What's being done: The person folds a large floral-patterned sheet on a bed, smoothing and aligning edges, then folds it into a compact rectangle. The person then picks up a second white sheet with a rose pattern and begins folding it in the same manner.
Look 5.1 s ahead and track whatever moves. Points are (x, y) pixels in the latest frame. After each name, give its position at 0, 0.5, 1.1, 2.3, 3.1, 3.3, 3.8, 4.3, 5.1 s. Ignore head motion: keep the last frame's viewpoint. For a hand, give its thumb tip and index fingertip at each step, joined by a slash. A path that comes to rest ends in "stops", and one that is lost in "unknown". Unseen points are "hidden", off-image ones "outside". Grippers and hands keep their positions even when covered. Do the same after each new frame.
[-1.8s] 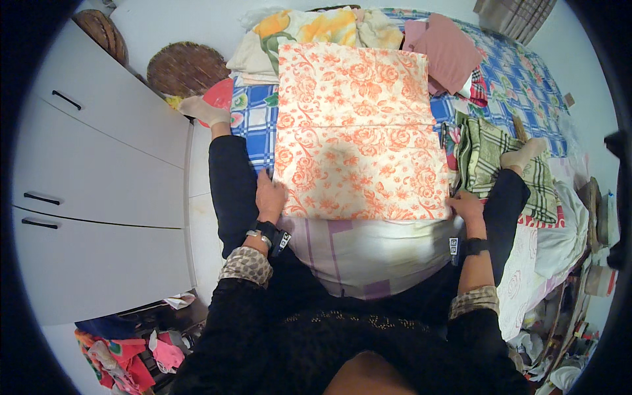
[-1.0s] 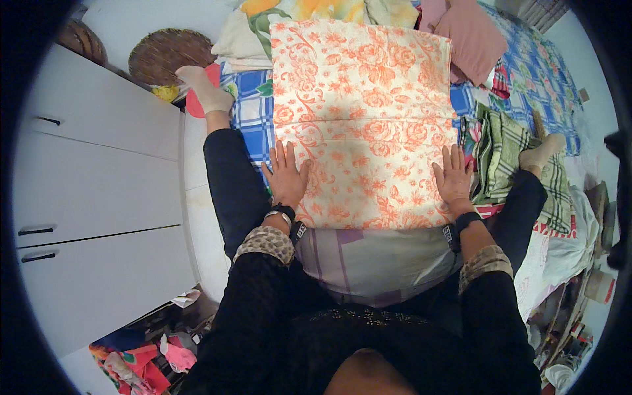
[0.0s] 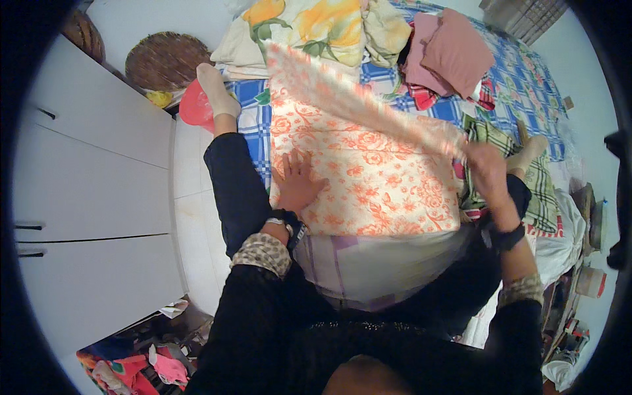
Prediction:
orange floral sheet: (363, 153) (360, 179) (361, 179) (354, 182) (362, 177) (361, 178) (361, 177) (364, 175) (367, 174)
left hand: (324, 182)/(305, 153) (256, 171)/(276, 165) (287, 195)/(269, 170) (293, 150)/(277, 132) (311, 192)/(293, 171) (305, 188)/(286, 170) (295, 185)/(269, 170) (294, 189)/(265, 175) (289, 169)/(286, 166)
right hand: (469, 160)/(463, 148) (444, 192)/(448, 194) (442, 204)/(447, 202) (415, 154)/(425, 136) (424, 196)/(436, 180) (427, 192)/(440, 178) (436, 201)/(450, 187) (436, 199)/(448, 205) (439, 194)/(442, 192)

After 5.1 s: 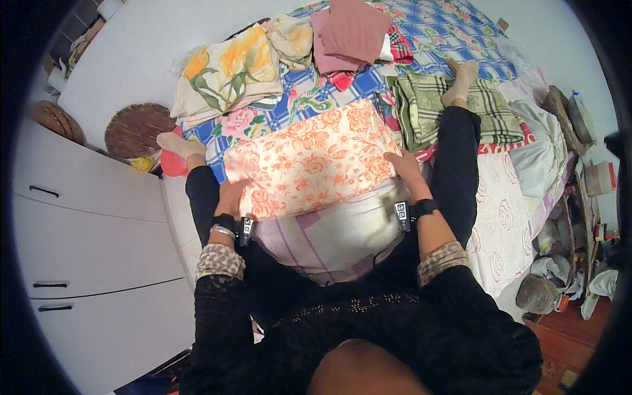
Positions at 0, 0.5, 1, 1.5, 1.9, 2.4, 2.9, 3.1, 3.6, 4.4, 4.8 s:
orange floral sheet: (312, 160) (302, 163) (296, 161) (295, 161) (295, 161) (295, 161) (294, 161) (291, 160) (292, 159) (295, 157) (291, 154)
left hand: (249, 178)/(248, 178) (260, 152)/(250, 140) (353, 206)/(343, 201) (343, 199)/(338, 203) (343, 198)/(339, 197) (341, 201)/(338, 197) (355, 213)/(354, 205) (346, 195)/(342, 179) (368, 227)/(366, 197) (253, 167)/(260, 169) (243, 154)/(253, 151)
right hand: (384, 152)/(391, 151) (364, 207)/(369, 217) (365, 188)/(362, 193) (357, 198)/(357, 195) (353, 205)/(354, 198) (355, 204)/(356, 203) (364, 196)/(368, 200) (357, 168)/(357, 161) (364, 151)/(369, 134) (353, 226)/(349, 199) (364, 224)/(346, 202)

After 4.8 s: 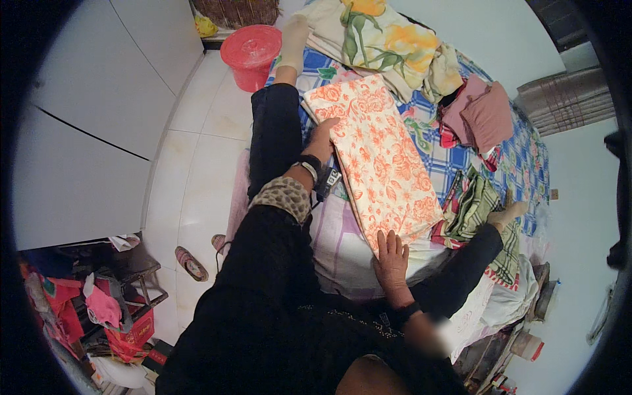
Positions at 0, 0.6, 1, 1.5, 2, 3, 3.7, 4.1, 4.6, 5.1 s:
orange floral sheet: (377, 158) (384, 153) (351, 181) (350, 182) (346, 188) (352, 178) (350, 180) (353, 178) (346, 169) (349, 176)
left hand: (336, 117)/(341, 120) (390, 30)/(387, 43) (387, 122)/(375, 96) (337, 147)/(339, 126) (381, 141)/(382, 120) (335, 158)/(338, 134) (344, 115)/(341, 95) (345, 149)/(342, 123) (320, 167)/(305, 149) (333, 219)/(338, 218)
right hand: (380, 258)/(384, 232) (459, 267)/(456, 246) (410, 241)/(403, 239) (419, 248)/(420, 243) (354, 214)/(365, 193) (371, 224)/(384, 207) (322, 264)/(318, 242) (322, 257)/(319, 236) (387, 238)/(403, 223) (407, 241)/(400, 241)

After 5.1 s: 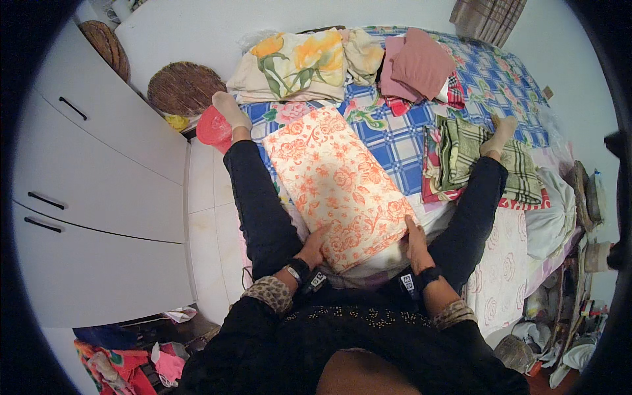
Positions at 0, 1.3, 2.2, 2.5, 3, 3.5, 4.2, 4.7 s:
orange floral sheet: (338, 186) (358, 193) (425, 54) (425, 65) stops
white rose-patterned sheet: (500, 262) (500, 262) (500, 262) (500, 262) (500, 262) (510, 275) (503, 270) (504, 265)
left hand: (328, 226)/(335, 223) (292, 164)/(299, 163) (346, 28)/(345, 34) (363, 139)/(358, 134) (369, 236)/(368, 231) (361, 246)/(362, 241) (354, 242)/(357, 239) (350, 245)/(353, 241)
right hand: (407, 215)/(406, 219) (413, 226)/(415, 216) (506, 82)/(511, 88) (474, 137)/(478, 133) (478, 281)/(491, 275) (456, 294)/(480, 283) (488, 298)/(493, 289) (493, 296)/(496, 287)

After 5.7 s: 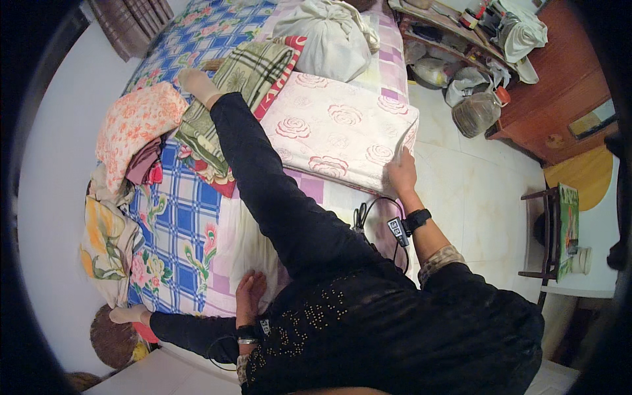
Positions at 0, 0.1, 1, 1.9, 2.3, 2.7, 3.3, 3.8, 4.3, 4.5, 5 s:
white rose-patterned sheet: (338, 130) (338, 131) (337, 131) (339, 126) (336, 135) (338, 134) (327, 118) (190, 71) (160, 275) (178, 267) (176, 256)
left hand: (250, 278)/(253, 271) (251, 278)/(253, 270) (250, 280)/(254, 276) (253, 276)/(256, 272) (253, 277)/(257, 273) (256, 276)/(260, 272) (246, 281)/(247, 271) (210, 267)/(222, 253) (172, 318)/(169, 305) (172, 303)/(176, 298) (195, 270)/(176, 263)
right hand: (393, 163)/(403, 148) (392, 163)/(400, 146) (403, 114)/(411, 115) (381, 124)/(391, 104) (398, 126)/(404, 121) (407, 123)/(402, 120) (400, 20)/(384, 12) unknown

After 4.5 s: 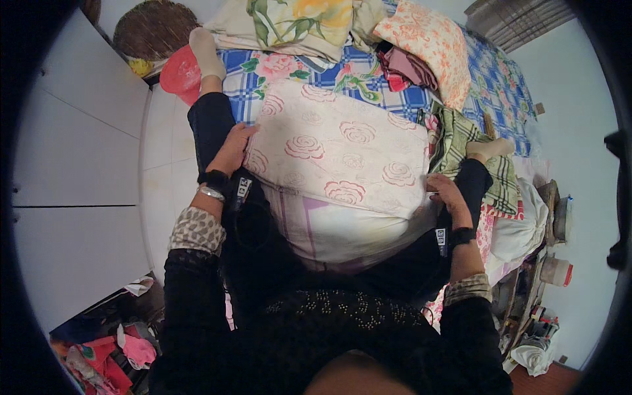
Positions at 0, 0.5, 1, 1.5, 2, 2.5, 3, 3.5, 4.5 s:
white rose-patterned sheet: (338, 148) (343, 149) (343, 155) (340, 151) (340, 149) (340, 149) (343, 150) (341, 150) (362, 95)
left hand: (254, 124)/(255, 123) (307, 150)/(309, 123) (295, 111)/(289, 88) (290, 137)/(277, 115) (283, 156)/(267, 135) (275, 151)/(260, 131) (304, 183)/(301, 160) (277, 178)/(289, 155) outside
right hand: (430, 179)/(428, 177) (319, 179)/(321, 159) (399, 140)/(410, 128) (408, 163)/(421, 153) (393, 182)/(406, 170) (400, 178)/(414, 168) (344, 212)/(350, 189) (386, 203)/(390, 176) (471, 57)/(476, 48)

